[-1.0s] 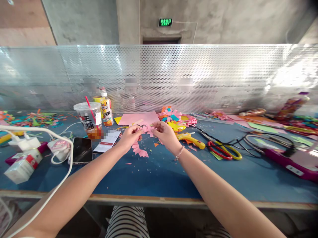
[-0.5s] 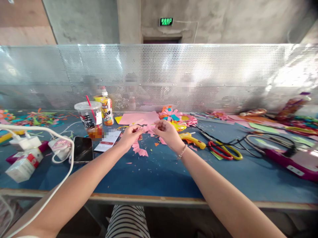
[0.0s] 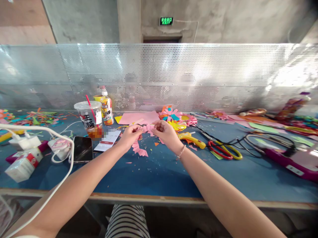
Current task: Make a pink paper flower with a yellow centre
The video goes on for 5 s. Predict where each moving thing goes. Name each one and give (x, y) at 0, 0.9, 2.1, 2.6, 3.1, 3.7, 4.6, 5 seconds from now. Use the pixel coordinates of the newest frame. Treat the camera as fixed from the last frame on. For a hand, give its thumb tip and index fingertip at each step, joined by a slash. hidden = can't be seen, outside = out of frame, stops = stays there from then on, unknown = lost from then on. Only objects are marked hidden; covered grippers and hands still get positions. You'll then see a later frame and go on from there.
pink folded paper petal chain: (138, 145) (137, 145) (140, 145) (141, 143) (142, 144) (146, 144) (140, 143) (139, 145)
left hand: (144, 129)/(143, 132) (145, 129)/(143, 131) (147, 131)/(147, 131) (149, 131)/(149, 132) (149, 132)/(149, 133) (150, 132)/(150, 135) (145, 126)/(143, 127) (147, 128)/(144, 129)
right hand: (152, 130)/(153, 125) (152, 129)/(154, 125) (153, 129)/(153, 123) (154, 129)/(154, 122) (154, 130)/(155, 122) (154, 130)/(156, 122) (157, 124)/(158, 124) (159, 125)/(159, 125)

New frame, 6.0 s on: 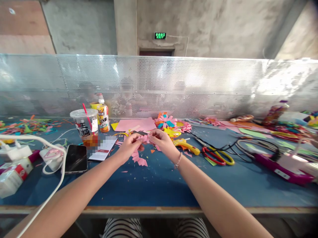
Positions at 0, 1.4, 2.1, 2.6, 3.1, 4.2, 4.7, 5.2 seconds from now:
pink folded paper petal chain: (136, 155) (136, 157) (136, 155) (139, 149) (140, 150) (137, 150) (133, 158) (133, 158)
yellow hot glue gun: (185, 145) (185, 145) (185, 145) (185, 145) (185, 145) (178, 143) (171, 136) (164, 128)
left hand: (144, 138)/(144, 140) (146, 139)/(145, 141) (144, 138)/(144, 139) (142, 137)/(140, 136) (142, 139)/(139, 135) (135, 133)/(132, 133) (139, 140)/(137, 139) (138, 141)/(137, 141)
right hand: (149, 136)/(151, 137) (149, 139)/(151, 139) (149, 140)/(150, 140) (150, 136)/(151, 133) (150, 134)/(152, 134) (180, 150)/(186, 151) unknown

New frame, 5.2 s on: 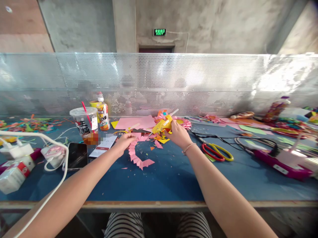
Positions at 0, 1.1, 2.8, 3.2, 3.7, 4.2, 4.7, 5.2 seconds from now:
pink folded paper petal chain: (133, 155) (134, 155) (134, 153) (134, 153) (134, 154) (134, 152) (133, 146) (134, 148)
yellow hot glue gun: (163, 125) (161, 127) (178, 136) (185, 144) stops
small pink paper strip: (158, 144) (158, 144) (158, 144) (158, 144) (155, 140) (152, 131) (150, 126) (150, 129)
left hand: (138, 138)/(137, 138) (139, 139)/(138, 138) (138, 136)/(136, 136) (137, 136)/(136, 136) (138, 136)/(137, 136) (136, 134)/(134, 135) (131, 131)/(130, 133) (134, 131)/(133, 133)
right hand: (165, 131)/(169, 126) (164, 132)/(165, 129) (181, 141)/(178, 141) (158, 139)/(161, 141) (157, 143)/(157, 142) (154, 140)/(151, 142) (155, 130)/(153, 130) (156, 129)/(160, 119)

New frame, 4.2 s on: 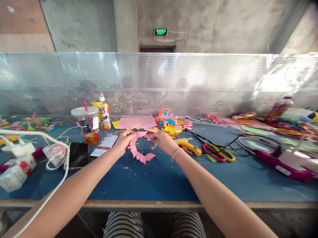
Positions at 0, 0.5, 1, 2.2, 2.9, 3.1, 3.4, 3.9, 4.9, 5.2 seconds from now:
small pink paper strip: (153, 131) (151, 126) (151, 129) (146, 132) (147, 132) (147, 132) (148, 133) (147, 133) (149, 135) (149, 135)
right hand: (155, 139)/(152, 142) (156, 130)/(154, 130) (157, 129)/(161, 119) (149, 133)/(153, 132) (150, 133)/(153, 129) (150, 133)/(152, 129) (151, 134)/(153, 129) (151, 134)/(152, 128) (152, 136)/(151, 129) (153, 136)/(152, 129)

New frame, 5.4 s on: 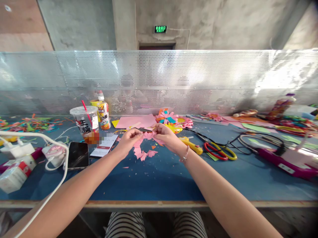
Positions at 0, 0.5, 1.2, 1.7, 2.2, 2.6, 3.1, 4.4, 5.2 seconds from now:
pink folded paper petal chain: (138, 150) (138, 151) (137, 150) (137, 150) (134, 152) (132, 153) (135, 153) (143, 152) (139, 152)
left hand: (143, 134)/(142, 135) (143, 134)/(142, 136) (140, 132)/(138, 133) (139, 133)/(136, 133) (136, 137)/(134, 138) (139, 135)/(136, 139) (141, 135)/(140, 136) (144, 137)/(142, 137) (137, 136)/(137, 136)
right hand: (154, 136)/(152, 128) (152, 136)/(151, 130) (153, 131)/(153, 128) (152, 132)/(153, 130) (151, 135)/(152, 134) (147, 138)/(149, 137) (148, 134)/(153, 135) (151, 134)/(150, 131) (148, 135)/(147, 133)

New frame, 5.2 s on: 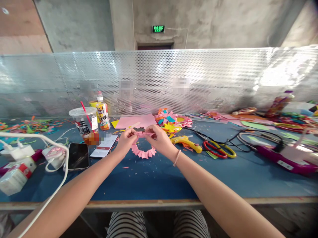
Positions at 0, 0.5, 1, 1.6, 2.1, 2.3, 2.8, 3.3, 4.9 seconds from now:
pink folded paper petal chain: (139, 152) (130, 142) (132, 158) (133, 157) (137, 155) stops
yellow hot glue gun: (186, 142) (186, 142) (180, 140) (179, 139) (161, 128) (160, 128) (159, 129) (159, 129) (189, 132)
left hand: (137, 136)/(136, 136) (130, 129)/(129, 129) (136, 140)/(135, 141) (136, 141)/(132, 143) (138, 141)/(134, 142) (140, 142)/(137, 142) (141, 142)/(137, 142) (141, 142)/(138, 142) (128, 144)/(128, 144)
right hand: (148, 135)/(146, 132) (162, 127)/(160, 127) (180, 145)/(184, 141) (183, 143)/(185, 147) (165, 135)/(167, 131) (164, 134)/(166, 130) (166, 135)/(165, 131) (167, 135)/(166, 132) (189, 134)/(191, 137)

